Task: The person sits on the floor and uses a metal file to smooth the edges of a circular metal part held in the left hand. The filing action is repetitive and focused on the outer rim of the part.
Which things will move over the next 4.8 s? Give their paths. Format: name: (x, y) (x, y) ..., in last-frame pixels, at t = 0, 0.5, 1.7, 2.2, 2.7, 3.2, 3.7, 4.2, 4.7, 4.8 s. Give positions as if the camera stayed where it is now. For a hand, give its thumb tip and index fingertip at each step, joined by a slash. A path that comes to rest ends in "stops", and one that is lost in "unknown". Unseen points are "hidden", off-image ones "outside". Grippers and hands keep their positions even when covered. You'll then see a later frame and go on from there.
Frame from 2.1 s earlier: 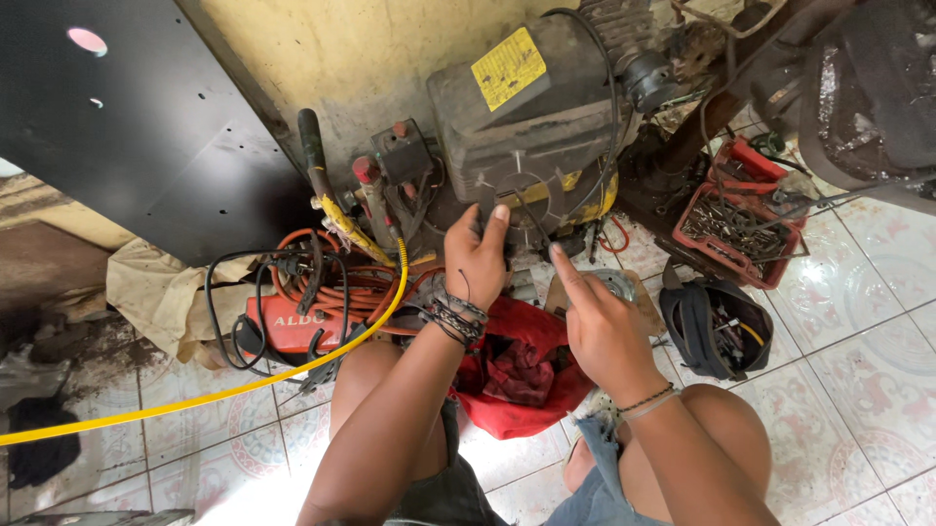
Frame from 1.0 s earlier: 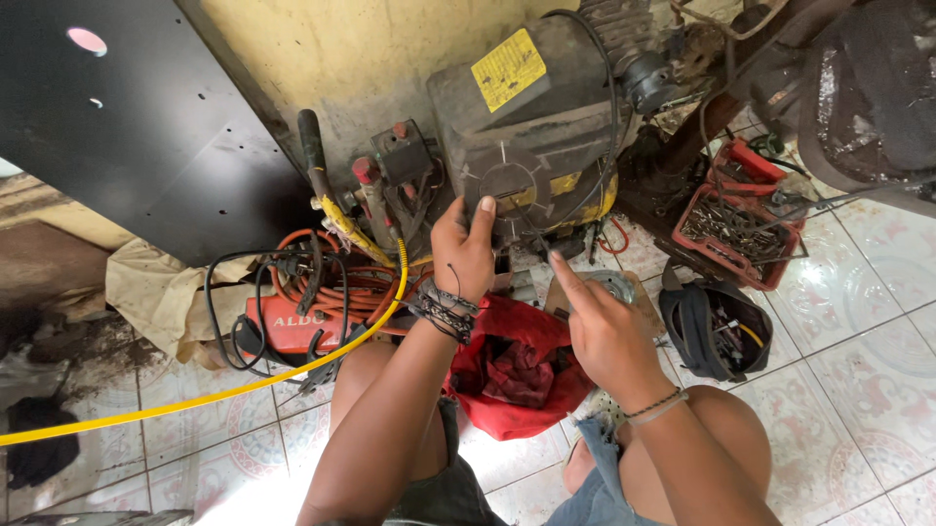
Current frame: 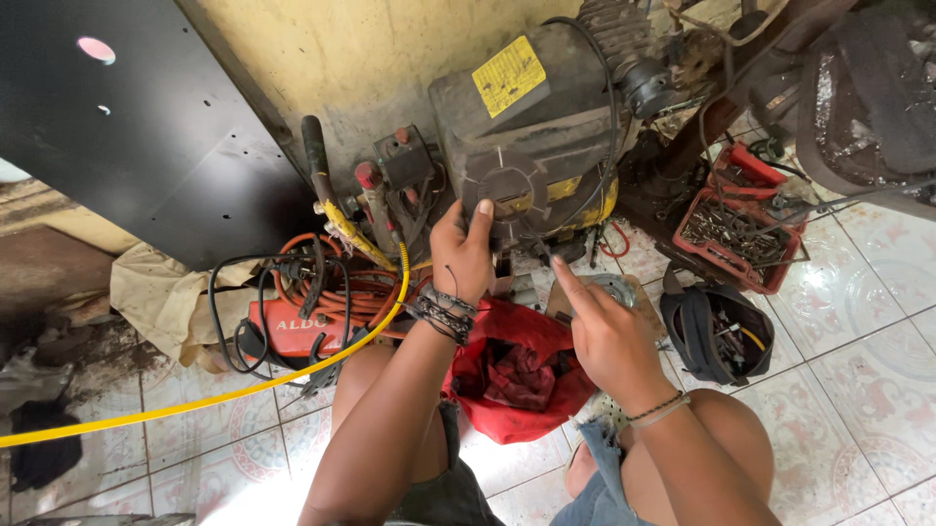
slotted metal ring disc: (503, 193) (525, 215) (513, 201) (499, 192) (499, 191) (495, 193) (504, 195) (502, 194) (518, 207) (502, 197)
left hand: (478, 201)/(493, 204) (505, 209)/(515, 218) (487, 207)/(497, 216) (467, 201)/(477, 205) (477, 202)/(489, 209) (476, 203)/(488, 212) (471, 203)/(479, 202) (480, 200)/(490, 205) (497, 212)/(507, 220) (476, 210)/(488, 218)

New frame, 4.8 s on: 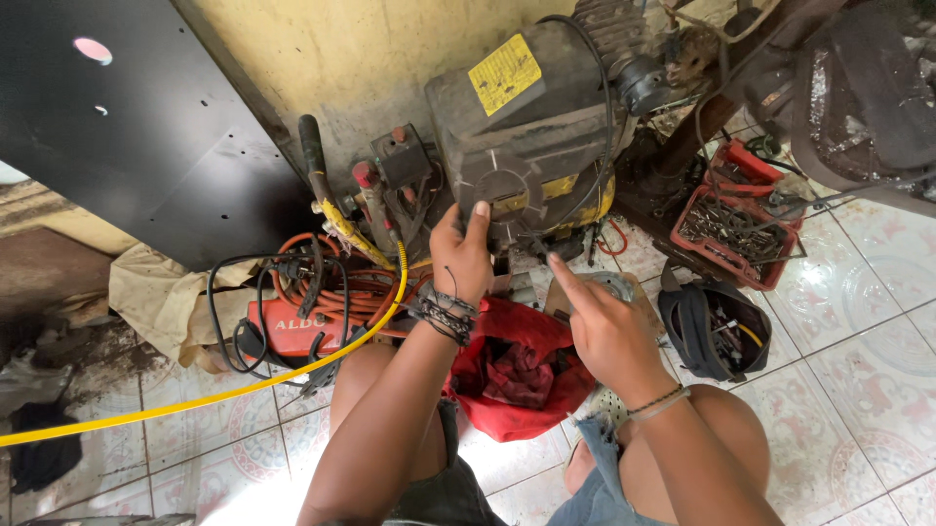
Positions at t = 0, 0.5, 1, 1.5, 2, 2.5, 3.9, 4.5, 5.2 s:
slotted metal ring disc: (499, 196) (471, 178) (516, 191) (527, 202) (513, 193) (520, 200) (504, 197) stops
thin metal file: (538, 243) (547, 254) (564, 222) (563, 230) (558, 235) (545, 227) (544, 242) stops
left hand: (472, 209)/(485, 217) (453, 189)/(464, 191) (498, 207)/(506, 203) (506, 220)/(507, 215) (487, 204)/(503, 209) (493, 211)/(506, 219) (469, 210)/(485, 213) (477, 206)/(490, 210) (476, 207)/(488, 211)
right hand: (585, 305)/(551, 259) (603, 308)/(562, 269) (607, 290)/(582, 249) (606, 292)/(577, 247) (601, 293)/(572, 247) (595, 295)/(564, 249) (588, 294)/(554, 253) stops

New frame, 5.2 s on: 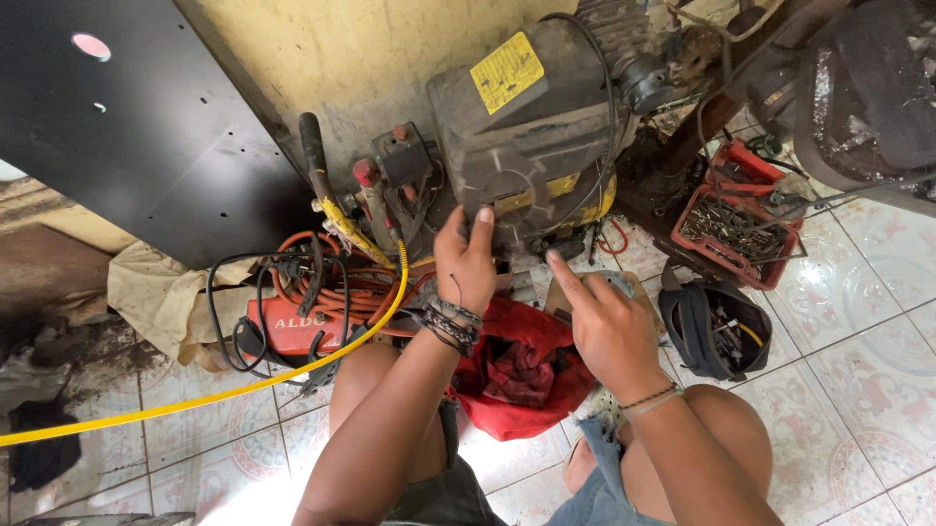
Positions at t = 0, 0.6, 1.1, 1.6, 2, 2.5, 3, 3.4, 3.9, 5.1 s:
slotted metal ring disc: (503, 196) (506, 198) (514, 202) (503, 194) (525, 216) (488, 187) (505, 182) (532, 199) (512, 192) (513, 194)
thin metal file: (540, 243) (535, 238) (540, 231) (543, 234) (541, 227) (542, 244) (568, 215) (571, 225) (562, 221) (549, 233)
left hand: (477, 206)/(489, 210) (485, 211)/(495, 213) (496, 216)/(504, 216) (480, 211)/(494, 215) (503, 221)/(513, 223) (467, 200)/(478, 203) (486, 201)/(499, 203) (500, 218)/(511, 217) (474, 212)/(489, 214) (491, 213)/(503, 214)
right hand: (586, 296)/(550, 255) (584, 295)/(552, 255) (585, 290)/(552, 245) (591, 295)/(558, 253) (589, 290)/(557, 247) (590, 297)/(553, 256) (610, 286)/(588, 244) (610, 284)/(587, 245) (605, 285)/(581, 243) (593, 288)/(560, 248)

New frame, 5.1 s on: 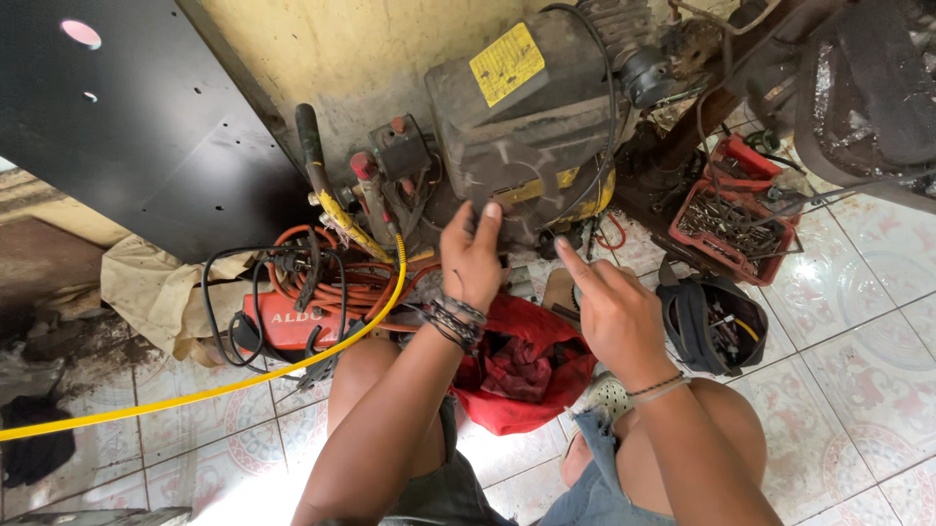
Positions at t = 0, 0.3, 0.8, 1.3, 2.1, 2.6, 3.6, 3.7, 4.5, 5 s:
slotted metal ring disc: (512, 188) (513, 188) (469, 160) (524, 189) (496, 172) (488, 173) (487, 179) (487, 180) (520, 202) (506, 192)
thin metal file: (548, 228) (546, 225) (568, 223) (560, 227) (552, 228) (556, 234) (553, 236) (556, 237) (546, 227) (549, 236)
left hand: (490, 207)/(503, 208) (492, 208)/(502, 206) (445, 185)/(461, 185) (497, 212)/(500, 205) (478, 197)/(494, 194) (472, 196)/(488, 195) (472, 202)/(488, 201) (472, 201)/(488, 199) (494, 214)/(511, 213) (484, 208)/(495, 204)
right hand: (592, 283)/(560, 243) (589, 277)/(557, 236) (618, 283)/(586, 242) (605, 276)/(573, 240) (608, 283)/(572, 245) (611, 285)/(571, 250) (607, 286)/(570, 251) (607, 286)/(572, 252) (596, 282)/(564, 245) (595, 286)/(563, 247)

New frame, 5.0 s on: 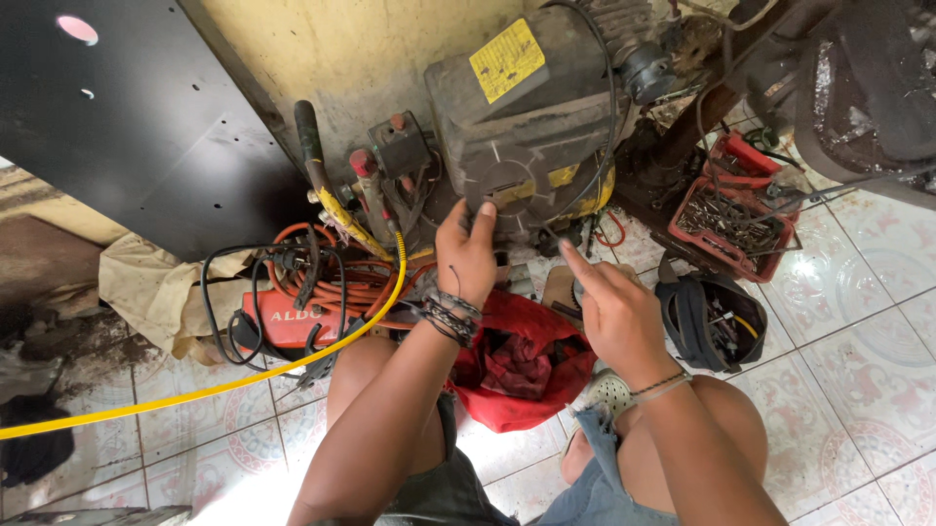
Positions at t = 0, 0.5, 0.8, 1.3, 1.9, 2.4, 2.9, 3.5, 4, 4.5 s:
slotted metal ring disc: (506, 188) (521, 202) (512, 192) (502, 181) (520, 177) (504, 175) (511, 182) (523, 194) (500, 184) (499, 175)
thin metal file: (550, 232) (541, 223) (542, 227) (548, 233) (562, 221) (562, 215) (551, 223) (545, 215) (548, 235) (571, 209)
left hand: (484, 205)/(495, 201) (499, 214)/(511, 212) (491, 209)/(501, 207) (486, 200)/(493, 192) (492, 204)/(502, 217) (480, 194)/(498, 195) (483, 205)/(498, 203) (503, 211)/(516, 209) (477, 206)/(484, 203) (477, 193)/(492, 194)
right hand: (596, 283)/(564, 243) (588, 277)/(555, 240) (588, 278)/(555, 243) (592, 285)/(558, 247) (604, 273)/(573, 237) (608, 275)/(580, 236) (596, 274)/(566, 235) (590, 275)/(558, 234) (593, 291)/(560, 247) (624, 274)/(595, 231)

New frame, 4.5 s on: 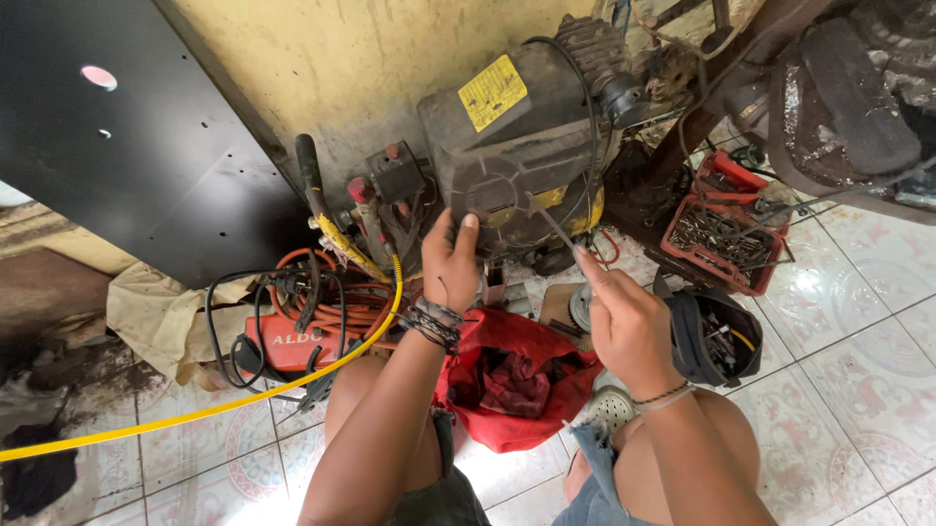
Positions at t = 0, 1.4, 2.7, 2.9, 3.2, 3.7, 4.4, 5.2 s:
slotted metal ring disc: (490, 199) (499, 209) (493, 210) (509, 230) (517, 236) (453, 189) (503, 205) (496, 205)
thin metal file: (557, 229) (538, 248) (536, 250) (527, 243) (531, 244) (546, 253) (545, 237) (535, 243)
left hand: (469, 216)/(484, 217) (471, 226)/(485, 222) (475, 225)/(486, 222) (486, 235)/(501, 233) (498, 239)/(507, 238) (432, 210)/(445, 205) (482, 226)/(491, 226) (468, 224)/(478, 223)
right hand: (610, 289)/(581, 250) (589, 298)/(552, 261) (581, 297)/(546, 261) (575, 294)/(541, 257) (575, 296)/(541, 260) (598, 299)/(561, 263) (586, 285)/(560, 249) (582, 291)/(547, 258)

